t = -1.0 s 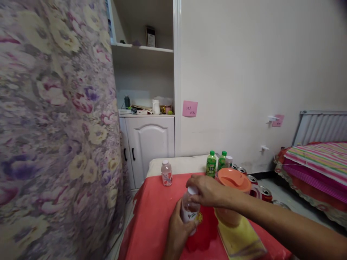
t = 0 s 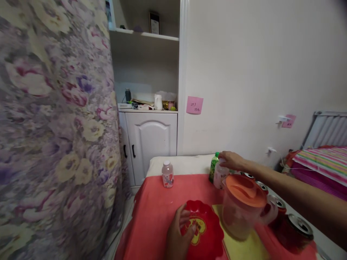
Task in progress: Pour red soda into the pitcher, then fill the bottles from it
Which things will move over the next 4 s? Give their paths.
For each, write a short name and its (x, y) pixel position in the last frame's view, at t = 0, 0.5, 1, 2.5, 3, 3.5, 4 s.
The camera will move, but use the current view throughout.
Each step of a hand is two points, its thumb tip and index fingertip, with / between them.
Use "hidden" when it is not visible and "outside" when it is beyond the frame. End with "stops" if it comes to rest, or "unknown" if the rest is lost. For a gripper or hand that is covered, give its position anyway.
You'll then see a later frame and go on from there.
small clear bottle with white label: (168, 175) (168, 175) (168, 175) (167, 179) (189, 216) (205, 225) (211, 233)
white bottle cap: (166, 162) (166, 162) (166, 162) hidden (196, 207) (227, 226) (239, 236)
left hand: (192, 226)/(185, 208) (193, 227)/(188, 211) (194, 227)/(189, 212) (187, 226)/(183, 210) (191, 224)/(183, 200) (202, 233)/(197, 211) (204, 242)/(202, 215)

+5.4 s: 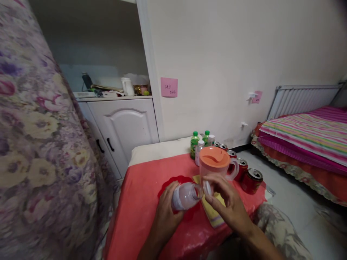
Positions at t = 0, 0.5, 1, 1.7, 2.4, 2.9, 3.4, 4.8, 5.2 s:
small clear bottle with white label: (186, 196) (178, 192) (175, 188) (175, 187) (173, 187) (173, 189) (173, 190) (175, 194) (175, 193)
white bottle cap: (208, 188) (221, 213) (236, 201) (239, 196) (240, 200) stops
clear pitcher with orange lid: (214, 168) (214, 168) (214, 168) (214, 168) (214, 168) (210, 171) hidden (203, 168) (202, 165)
left hand: (180, 209)/(178, 185) (181, 203)/(172, 183) (181, 196)/(171, 182) (181, 195)/(170, 183) (179, 196)/(170, 183) (178, 197)/(170, 183) (176, 202)/(171, 183) (177, 211)/(174, 188) (178, 210)/(174, 186)
right hand: (206, 196)/(202, 181) (221, 211)/(219, 206) (237, 202)/(237, 197) (241, 201)/(240, 198) (238, 170)/(236, 165) (230, 162)/(228, 168) unknown

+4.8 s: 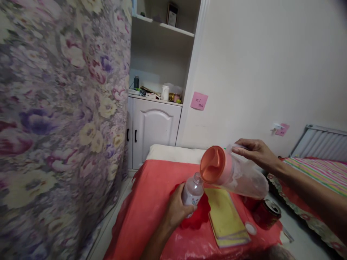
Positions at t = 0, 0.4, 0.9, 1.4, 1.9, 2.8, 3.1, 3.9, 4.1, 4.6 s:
clear pitcher with orange lid: (234, 172) (234, 169) (235, 168) (234, 168) (235, 168) (238, 167) stops
right hand: (233, 150)/(233, 154) (230, 148)/(231, 152) (228, 148)/(230, 152) (227, 148)/(227, 151) stops

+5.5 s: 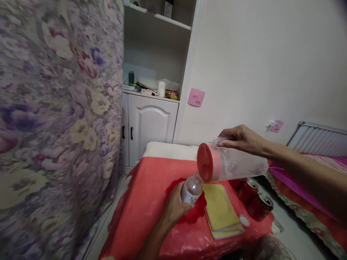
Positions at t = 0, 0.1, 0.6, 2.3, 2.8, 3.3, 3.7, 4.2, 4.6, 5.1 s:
white bottle cap: (245, 221) (245, 221) (245, 221) (244, 219) (241, 226) (205, 178) (198, 176) stops
clear pitcher with orange lid: (232, 162) (231, 161) (227, 169) (224, 184) stops
left hand: (190, 206)/(191, 184) (190, 206)/(191, 184) (189, 202)/(187, 182) (193, 194)/(185, 181) (193, 198)/(187, 182) (193, 202)/(189, 183) stops
right hand: (218, 145)/(219, 147) (217, 145)/(218, 147) (226, 146)/(226, 149) (245, 221)/(243, 213) (243, 227)/(240, 217) (208, 182)/(200, 169) (203, 181)/(197, 171) (204, 176)/(192, 178) (197, 180)/(196, 176) (199, 178)/(191, 170)

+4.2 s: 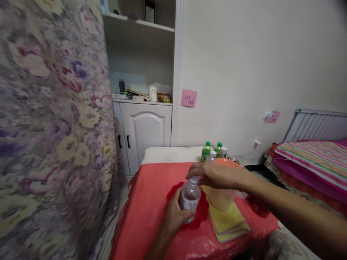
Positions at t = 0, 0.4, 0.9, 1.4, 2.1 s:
right hand: (200, 181)/(188, 184) (194, 185)/(193, 180) (195, 183)/(187, 175) (194, 184)/(191, 176) (192, 185)/(188, 173)

